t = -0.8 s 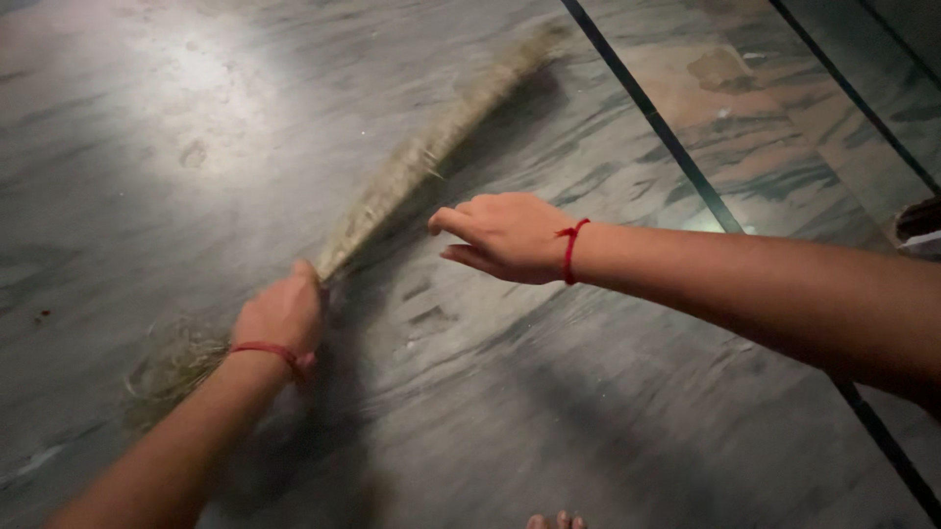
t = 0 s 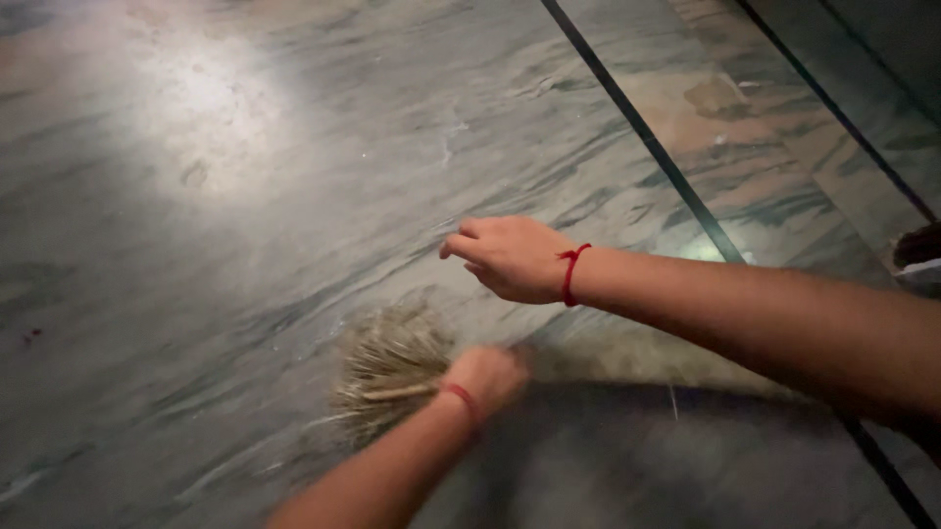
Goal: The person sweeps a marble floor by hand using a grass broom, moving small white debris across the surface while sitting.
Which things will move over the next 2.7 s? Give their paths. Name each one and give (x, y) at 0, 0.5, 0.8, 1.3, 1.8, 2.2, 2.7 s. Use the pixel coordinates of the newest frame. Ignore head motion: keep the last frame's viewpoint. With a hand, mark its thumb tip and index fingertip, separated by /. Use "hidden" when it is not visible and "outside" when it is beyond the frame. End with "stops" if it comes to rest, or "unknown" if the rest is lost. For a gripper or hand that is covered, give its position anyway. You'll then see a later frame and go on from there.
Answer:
grass broom: (603, 360) (321, 173) (446, 323) (246, 246) (302, 295) (171, 267) (387, 119)
left hand: (516, 373)/(511, 367) (306, 258)/(288, 271) (370, 386)/(353, 379) (160, 339)/(157, 337) (193, 367)/(161, 358) (65, 342)/(51, 377) (390, 265)/(375, 243)
right hand: (470, 271)/(447, 258) (464, 263)/(446, 251) (440, 278)/(422, 260) (445, 297)/(432, 280) (423, 279)/(405, 260) (425, 296)/(411, 280) (372, 202)/(376, 230)

